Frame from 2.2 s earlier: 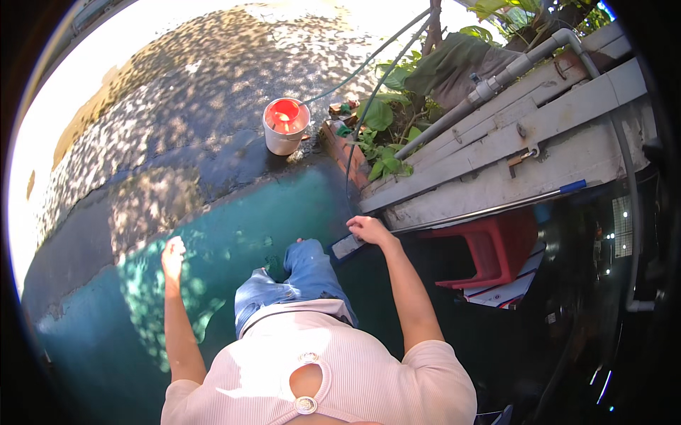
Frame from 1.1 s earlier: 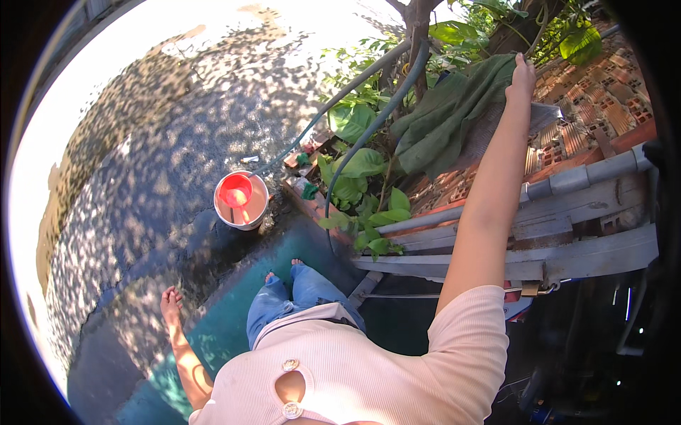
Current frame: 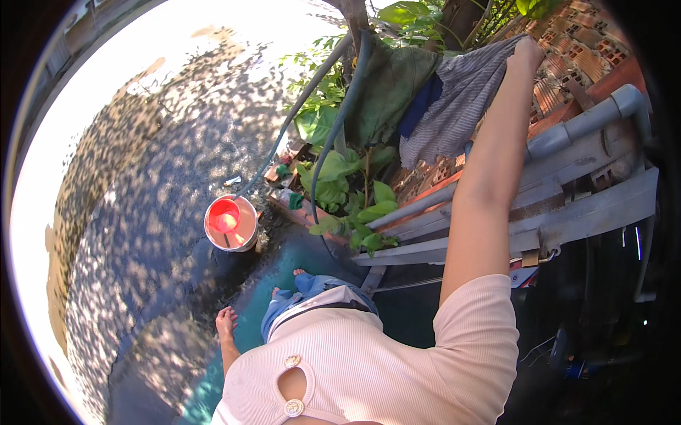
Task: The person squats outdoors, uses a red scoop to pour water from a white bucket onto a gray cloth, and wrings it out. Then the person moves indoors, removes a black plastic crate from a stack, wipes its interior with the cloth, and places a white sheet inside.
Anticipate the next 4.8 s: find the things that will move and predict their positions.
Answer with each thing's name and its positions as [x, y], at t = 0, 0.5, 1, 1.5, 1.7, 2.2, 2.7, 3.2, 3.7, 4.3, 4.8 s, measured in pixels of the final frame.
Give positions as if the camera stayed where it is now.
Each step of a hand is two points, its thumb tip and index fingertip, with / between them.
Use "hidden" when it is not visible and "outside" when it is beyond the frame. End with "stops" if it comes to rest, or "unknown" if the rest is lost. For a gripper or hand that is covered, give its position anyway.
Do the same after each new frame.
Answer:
gray striped cloth: [460, 101] [481, 48] [488, 27] [379, 78] [190, 252] [203, 289] [190, 275] [190, 269] [169, 280] [209, 268] [230, 266]
red plastic scoop: [223, 216] [223, 216] [223, 216] [223, 216] [223, 216] [223, 216] [228, 213] [231, 226] [212, 233] [211, 288] [217, 276]
left hand: [228, 310]/[230, 307] [275, 313]/[273, 307] [269, 218]/[270, 210] [268, 265]/[264, 250] [244, 280]/[219, 251] [194, 313]/[188, 309] [183, 287]/[180, 284] [184, 277]/[181, 272] [156, 294]/[156, 287] [188, 280]/[186, 275] [239, 280]/[233, 271]
right hand: [529, 36]/[528, 41] outside outside outside [187, 230]/[182, 228] [235, 249]/[237, 240] [249, 225]/[250, 221] [249, 227]/[250, 225] [239, 235]/[237, 230] [235, 277]/[234, 275] [241, 265]/[241, 262]

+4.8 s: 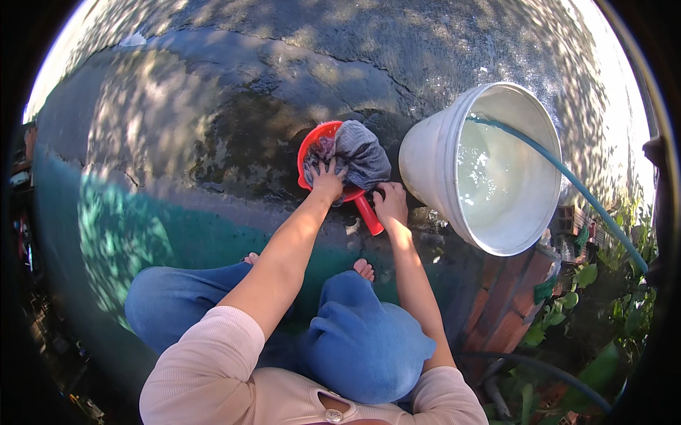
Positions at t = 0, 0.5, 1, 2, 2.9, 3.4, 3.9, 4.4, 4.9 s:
gray striped cloth: [351, 154] [349, 168] [348, 93] [333, 164] [335, 129] [272, 115] [342, 126] [231, 109] [206, 135]
red plastic scoop: [325, 159] [325, 159] [325, 159] [325, 159] [325, 159] [325, 159] [325, 159] [335, 164] [390, 92]
left hand: [334, 190]/[346, 168] [352, 163]/[347, 151] [293, 71]/[339, 61] [326, 148]/[321, 137] [297, 117]/[331, 111] [288, 72]/[306, 65] [336, 123]/[321, 123] [229, 79]/[214, 81] [201, 106]/[191, 103]
right hand: [373, 193]/[379, 186] [356, 189]/[370, 148] [365, 76]/[370, 42] [337, 162]/[337, 153] [356, 80]/[348, 84] [273, 124]/[274, 97] [353, 108]/[347, 106] [353, 186]/[366, 189] [388, 119]/[367, 131]

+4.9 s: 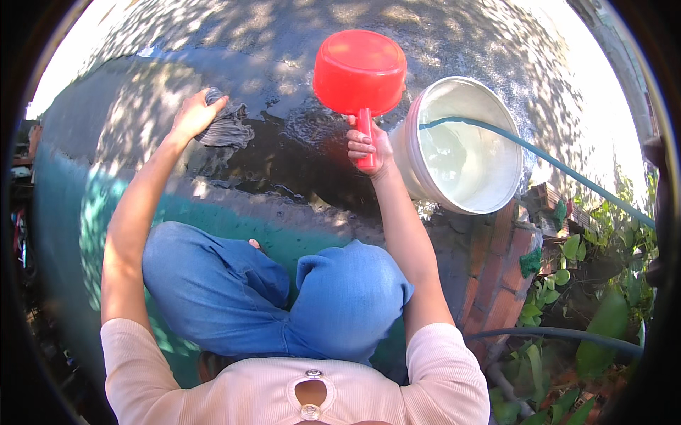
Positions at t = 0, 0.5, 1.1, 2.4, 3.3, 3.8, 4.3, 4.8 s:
gray striped cloth: [226, 123] [246, 130] [230, 137] [289, 143] [350, 154] [346, 147] [342, 164] [353, 163]
red plastic scoop: [360, 74] [503, 139] [449, 135] [335, 152] [328, 146] stops
left hand: [226, 98]/[215, 98] [248, 107]/[233, 94] [237, 117]/[225, 107] [291, 124]/[278, 117] [328, 150]/[351, 148] [363, 161]/[357, 146] [327, 171]/[330, 146] [347, 155]/[370, 152]
right hand: [367, 112]/[351, 118] [512, 188]/[520, 178] [465, 164]/[462, 165] [346, 203]/[350, 186] [384, 132]/[355, 125] [338, 128]/[339, 128] [341, 154]/[358, 154] [380, 147]/[354, 138]

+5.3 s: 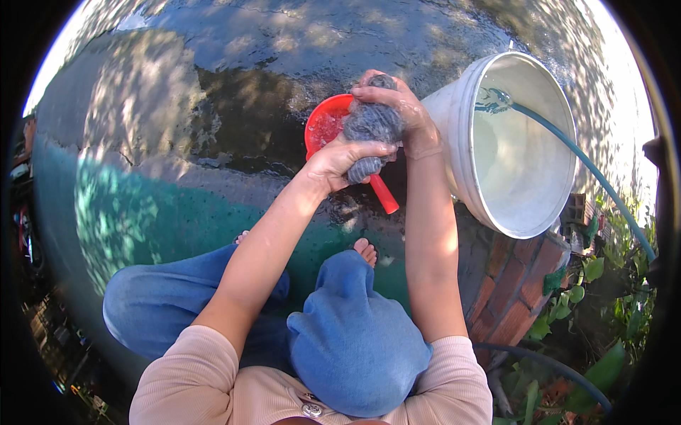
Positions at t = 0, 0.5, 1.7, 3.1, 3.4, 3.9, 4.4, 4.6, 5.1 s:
gray striped cloth: [372, 127] [348, 131] [346, 119] [189, 143] [183, 131] [189, 276] hidden hidden hidden
red plastic scoop: [332, 127] [332, 127] [332, 127] [347, 112] [328, 66] outside hidden hidden hidden
left hand: [384, 151]/[385, 143] [361, 123]/[370, 135] [375, 144]/[368, 142] [195, 154]/[205, 161] [192, 143]/[207, 153] [185, 278]/[210, 282] unknown
right hand: [359, 96]/[361, 97] [381, 79]/[357, 82] [338, 109]/[337, 101] [368, 148]/[375, 150] [372, 93]/[359, 105] [521, 106]/[453, 101] [621, 227]/[617, 157] unknown

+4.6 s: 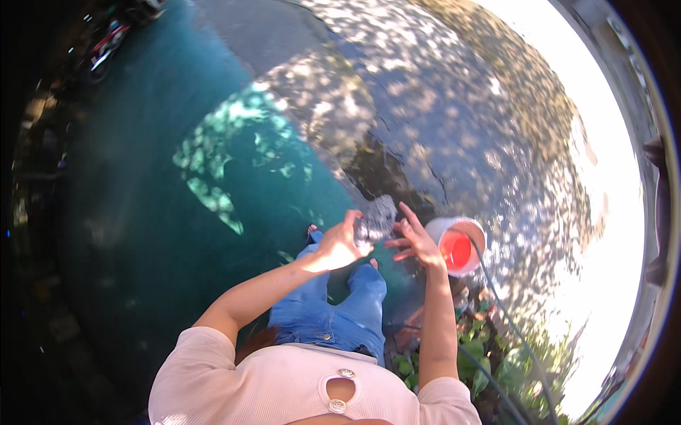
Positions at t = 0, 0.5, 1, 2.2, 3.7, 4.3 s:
gray striped cloth: [375, 221] [213, 158] [206, 103] [81, 178] [67, 229] [62, 240]
left hand: [369, 247]/[357, 217] [174, 224]/[184, 218] [148, 254]/[159, 259] [107, 242]/[109, 242] [63, 268]/[65, 269] [74, 276]/[75, 276]
right hand: [403, 225]/[406, 211] [213, 150]/[212, 134] [198, 103]/[205, 99] [77, 169]/[80, 169] [64, 226]/[66, 222] [60, 239]/[61, 236]

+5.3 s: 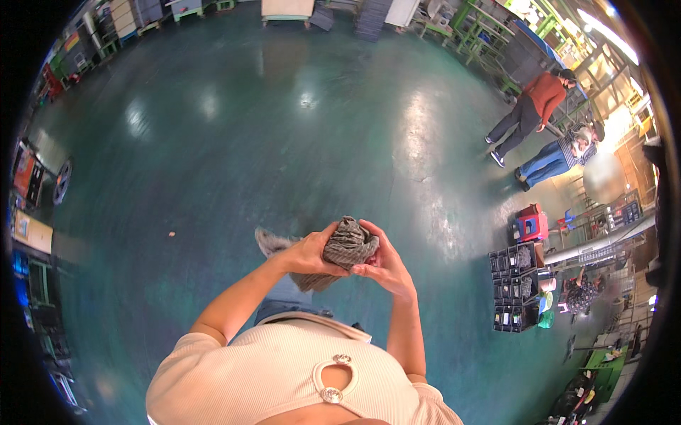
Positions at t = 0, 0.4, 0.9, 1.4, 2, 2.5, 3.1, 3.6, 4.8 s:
gray striped cloth: [343, 250] [420, 120] [388, 51] [401, 24] [400, 11] [407, 15] [401, 24] [417, 21] [389, 37]
left hand: [346, 276]/[350, 226] [424, 116]/[422, 109] [387, 45]/[383, 48] [403, 23]/[395, 19] [399, 11]/[393, 5] [409, 17]/[410, 17] [413, 26]/[408, 26] [426, 20]/[426, 22] [390, 38]/[386, 37]
right hand: [353, 260]/[358, 224] [443, 129]/[447, 128] [429, 49]/[426, 50] [436, 116]/[435, 119] [435, 35]/[433, 35] [429, 32]/[428, 33] [422, 26]/[420, 27] [424, 24]/[424, 25] [391, 31]/[386, 30]

